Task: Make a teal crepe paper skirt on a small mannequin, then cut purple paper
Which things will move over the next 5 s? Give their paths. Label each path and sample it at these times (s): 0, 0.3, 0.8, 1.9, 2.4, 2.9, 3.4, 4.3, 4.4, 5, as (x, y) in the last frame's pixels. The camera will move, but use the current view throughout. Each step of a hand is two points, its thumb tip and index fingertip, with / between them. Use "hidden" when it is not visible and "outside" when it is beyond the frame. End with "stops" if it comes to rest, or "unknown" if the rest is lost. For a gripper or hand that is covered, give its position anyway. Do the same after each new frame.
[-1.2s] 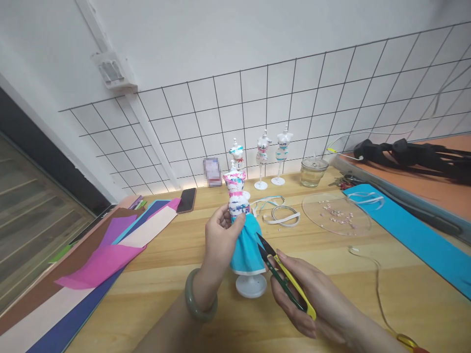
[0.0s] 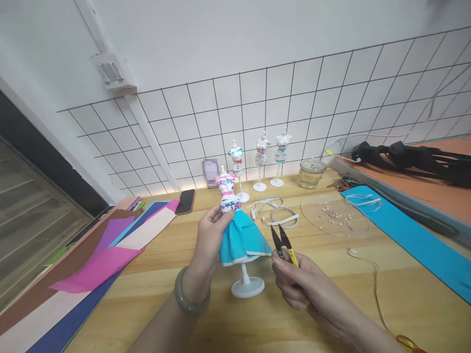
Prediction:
small mannequin with teal skirt: (236, 226) (237, 227) (239, 226) (231, 225) (225, 227) (234, 225) (242, 229) (246, 229) (247, 229) (251, 231)
yellow and black thread snips: (286, 249) (278, 257) (291, 247) hidden (259, 263) (267, 264) (272, 267) (275, 260) (275, 259) (279, 257)
left hand: (235, 210)/(233, 205) (238, 212)/(235, 205) (240, 214)/(236, 205) (235, 218)/(231, 202) (232, 217)/(228, 202) (240, 216)/(234, 202) (247, 220)/(240, 205) (250, 219)/(245, 205) (251, 219)/(246, 205) (253, 222)/(245, 204)
right hand: (276, 255)/(285, 273) (268, 266)/(254, 273) (273, 250)/(292, 271) unknown

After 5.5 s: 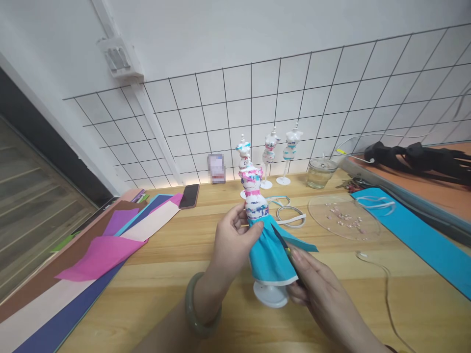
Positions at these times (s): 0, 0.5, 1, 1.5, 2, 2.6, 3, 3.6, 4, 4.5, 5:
left hand: (266, 222)/(254, 201) (265, 221)/(251, 200) (265, 222)/(251, 202) (264, 219)/(251, 200) (265, 221)/(254, 202) (267, 222)/(256, 202) (268, 222)/(256, 201) (269, 222)/(258, 202) (268, 221)/(257, 201) (269, 223)/(259, 203) (274, 228)/(263, 205)
right hand: (292, 252)/(291, 275) (291, 252)/(300, 279) (291, 251)/(299, 278) (291, 252)/(299, 281) (289, 253)/(286, 270) (292, 252)/(293, 278) (292, 254)/(290, 273) (292, 254)/(289, 274) (292, 253)/(282, 265) (293, 252)/(274, 241) (293, 251)/(279, 256)

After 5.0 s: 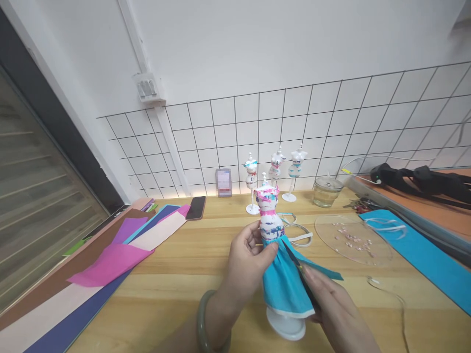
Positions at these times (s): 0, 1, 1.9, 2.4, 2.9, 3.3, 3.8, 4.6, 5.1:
small mannequin with teal skirt: (275, 248) (263, 239) (232, 218) (197, 205) (178, 203) (192, 208) (214, 222) (247, 241) (241, 240)
yellow and black thread snips: (302, 273) (315, 265) (315, 268) (270, 242) (277, 251) (281, 258) (275, 266) stops
teal crepe paper offcut: hidden (331, 320) (350, 345) (276, 306) (251, 290) (236, 280) stops
left hand: (281, 243)/(270, 221) (259, 229)/(259, 217) (229, 209)/(229, 201) (187, 197)/(191, 188) (167, 195)/(170, 186) (182, 200)/(186, 186) (213, 210)/(214, 191) (245, 225)/(255, 207) (242, 221)/(253, 204)
right hand: (299, 268)/(286, 273) (316, 258)/(296, 255) (327, 287)/(328, 285) (273, 255)/(278, 253) unknown

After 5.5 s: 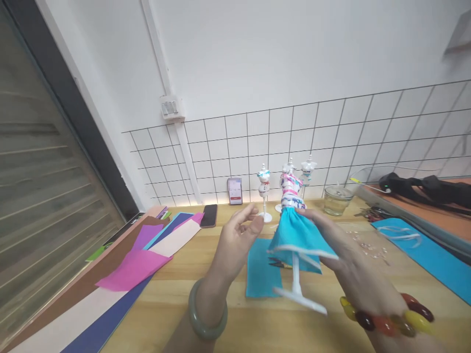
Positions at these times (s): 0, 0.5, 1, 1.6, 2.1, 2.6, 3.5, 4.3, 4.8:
small mannequin with teal skirt: (281, 231) (291, 220) (286, 226) (289, 224) (314, 203) (290, 213) (296, 205) (289, 230) (298, 246)
left hand: (261, 219)/(258, 204) (272, 242)/(289, 236) (280, 246)/(286, 256) (282, 246)/(294, 250) (265, 222)/(249, 200) (279, 228)/(246, 203) (268, 219)/(241, 202) (242, 208)/(240, 201) (271, 223)/(275, 227)

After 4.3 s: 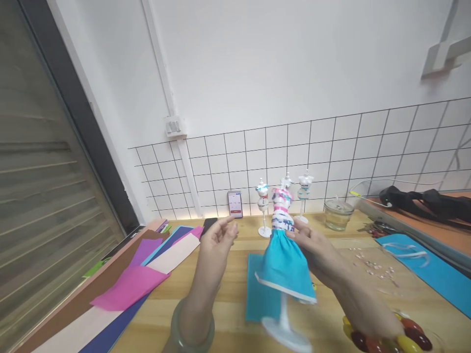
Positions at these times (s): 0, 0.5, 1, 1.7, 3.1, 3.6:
small mannequin with teal skirt: (283, 247) (294, 264) (269, 264) (267, 262) (293, 224) (290, 223)
left hand: (236, 225)/(236, 217) (263, 241)/(269, 244) (258, 239)/(255, 230) (262, 242)/(255, 234) (264, 250)/(262, 239) (281, 253)/(252, 226)
right hand: (287, 232)/(278, 218) (274, 240)/(266, 232) (265, 244)/(260, 242) (268, 252)/(265, 222) (298, 218)/(310, 209) (296, 219)/(311, 211)

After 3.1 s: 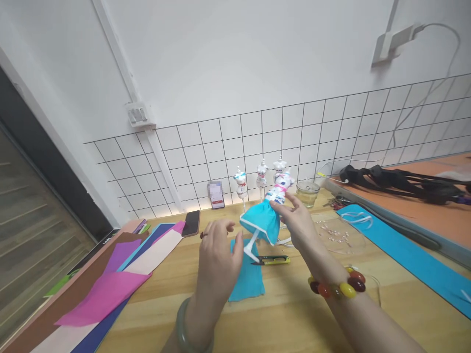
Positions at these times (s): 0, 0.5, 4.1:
small mannequin with teal skirt: (269, 208) (267, 207) (201, 240)
left hand: (240, 236)/(238, 226) (257, 236)/(230, 214) (198, 319)/(203, 307)

